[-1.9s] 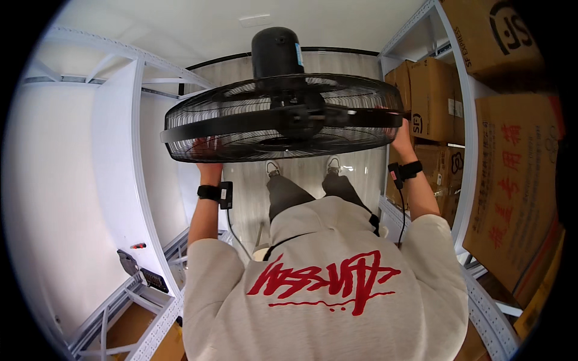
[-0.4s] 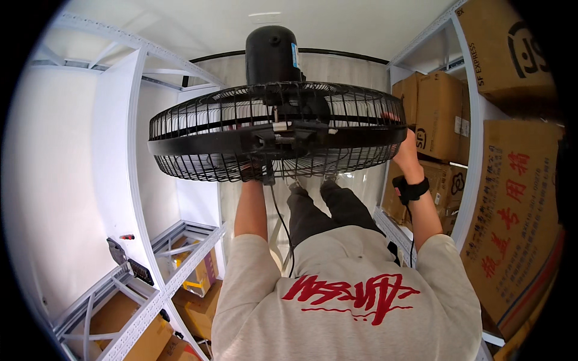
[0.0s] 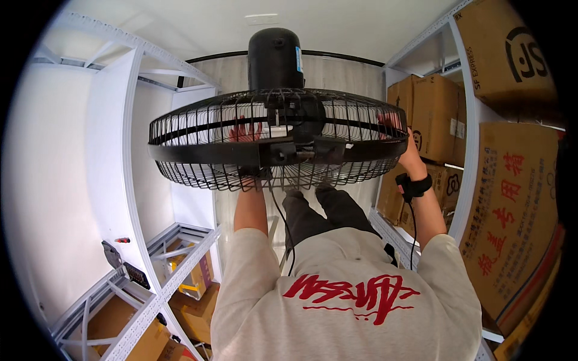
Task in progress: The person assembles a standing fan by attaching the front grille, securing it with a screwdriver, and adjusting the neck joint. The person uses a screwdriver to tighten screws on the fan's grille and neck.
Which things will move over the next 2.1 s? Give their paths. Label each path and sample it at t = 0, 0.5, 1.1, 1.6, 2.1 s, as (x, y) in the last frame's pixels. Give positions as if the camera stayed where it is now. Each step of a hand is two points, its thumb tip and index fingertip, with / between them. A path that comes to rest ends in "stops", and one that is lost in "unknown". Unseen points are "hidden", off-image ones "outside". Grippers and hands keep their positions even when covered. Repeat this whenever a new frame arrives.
right hand: (386, 135)/(383, 122) (385, 135)/(383, 123) (410, 141)/(412, 122) (416, 143)/(416, 124) (408, 153)/(408, 123)

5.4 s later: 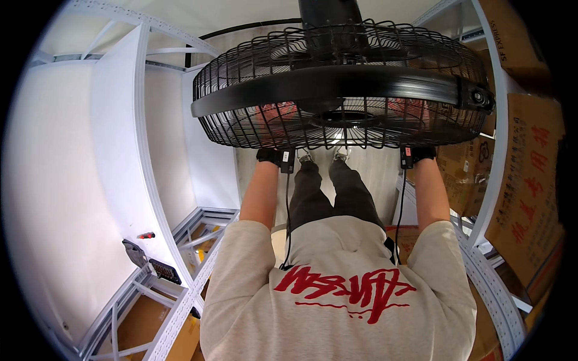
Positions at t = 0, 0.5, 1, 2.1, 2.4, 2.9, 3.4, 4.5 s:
black standing fan with wire grille: (339, 90) (339, 93) (336, 95) (327, 91) (322, 81) (325, 77) (327, 78) (345, 65)
left hand: (258, 113)/(273, 105) (256, 116)/(270, 107) (257, 114)/(271, 106) (255, 109)/(268, 99) (258, 101)/(270, 94) (259, 101)/(271, 95) (258, 102)/(273, 96) (257, 93)/(266, 86)

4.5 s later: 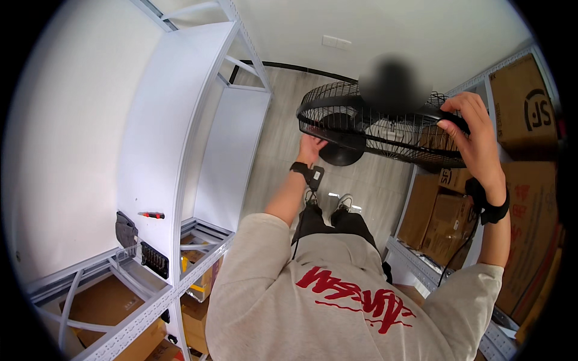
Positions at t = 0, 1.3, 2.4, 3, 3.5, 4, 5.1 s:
black standing fan with wire grille: (384, 125) (372, 126) (375, 123) (374, 115) (391, 113) stops
red and black screwdriver: (152, 215) (152, 215) (152, 215) (152, 215) (152, 215) (153, 215) (287, 128)
left hand: (308, 125)/(317, 122) (292, 123)/(292, 111) (290, 116)/(292, 103) (310, 102)/(309, 85) (276, 129)/(277, 116) (139, 223)/(141, 219) (291, 146)/(300, 135)
right hand: (443, 123)/(451, 108) (441, 131)/(449, 113) (446, 139)/(455, 107) (445, 147)/(462, 116) (234, 185)/(203, 162) (155, 203)/(156, 195) (305, 177)/(308, 171)

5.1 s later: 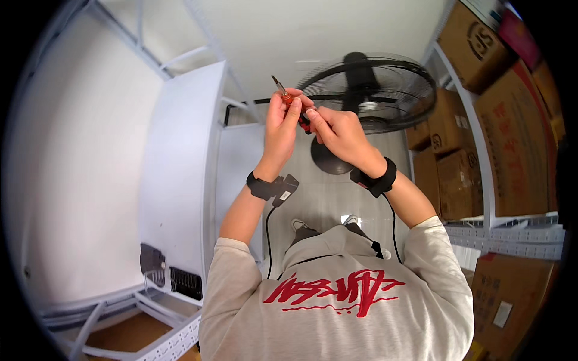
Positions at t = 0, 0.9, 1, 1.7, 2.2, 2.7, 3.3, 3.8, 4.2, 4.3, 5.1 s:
black standing fan with wire grille: (366, 95) (359, 98) (358, 98) (342, 105) (339, 107) (329, 114) (334, 122) (336, 122) (337, 122) (339, 122) (346, 131)
red and black screwdriver: (290, 102) (430, 87) (431, 84) (424, 110) (418, 115) (418, 122) (418, 132) hidden hidden hidden hidden
left hand: (296, 99)/(300, 94) (414, 82)/(409, 63) (415, 81)/(411, 64) (409, 78)/(414, 65) (406, 80)/(412, 61) (260, 123)/(254, 122) (276, 124)/(288, 119) (281, 123)/(293, 119) (282, 126)/(292, 121) (283, 126)/(293, 121) (291, 130)/(298, 128)
right hand: (311, 118)/(312, 117) (443, 96)/(443, 88) (443, 94)/(444, 87) (426, 110)/(421, 113) (421, 113)/(414, 113) (420, 121)/(416, 115) (424, 119)/(414, 119) (423, 114)/(416, 116) (420, 112)/(416, 109) (421, 112)/(416, 109) (426, 117)/(426, 113)

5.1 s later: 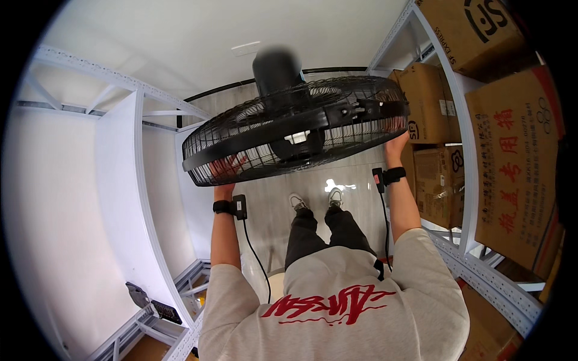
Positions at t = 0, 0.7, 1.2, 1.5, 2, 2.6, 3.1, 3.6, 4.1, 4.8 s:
black standing fan with wire grille: (294, 129) (296, 129) (283, 126) (277, 122) (283, 125) (283, 122) (289, 123) (295, 124) (321, 119) (310, 116)
red and black screwdriver: hidden hidden (393, 105) (395, 101) (412, 105) (383, 98) (424, 81) (456, 118) (381, 138) (377, 123)
left hand: (217, 158)/(227, 150) (231, 163)/(236, 154) (199, 158)/(209, 153) (200, 159)/(209, 154) (201, 158)/(210, 153) (214, 146)/(222, 141) (232, 150)/(227, 138) (233, 151)/(229, 143) (228, 151)/(230, 144) (210, 150)/(216, 141)
right hand: (394, 119)/(394, 112) (396, 120)/(401, 109) (391, 119)/(389, 103) (391, 112)/(388, 94) (397, 120)/(397, 96) (371, 122)/(377, 99) (404, 104)/(405, 84) (447, 116)/(435, 113) (378, 135)/(374, 128) (379, 122)/(367, 119)

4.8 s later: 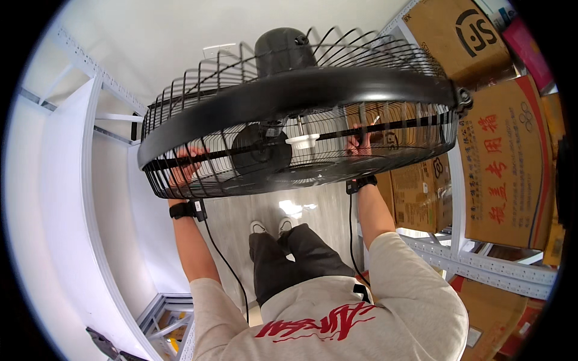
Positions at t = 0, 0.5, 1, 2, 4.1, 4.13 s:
black standing fan with wire grille: (300, 122) (289, 122) (397, 135) stops
red and black screwdriver: (368, 132) (408, 136) (450, 118) (452, 114) (435, 103) (433, 103)
left hand: (175, 160)/(182, 149) (148, 150)/(150, 135) (415, 108)/(427, 66) (407, 104)/(408, 77) (403, 103)/(408, 68) (403, 103)/(408, 68)
right hand: (370, 131)/(359, 127) (404, 129)/(396, 130) (457, 130)/(456, 114) (454, 127)/(466, 110) (448, 116)/(442, 96) (446, 117)/(440, 97)

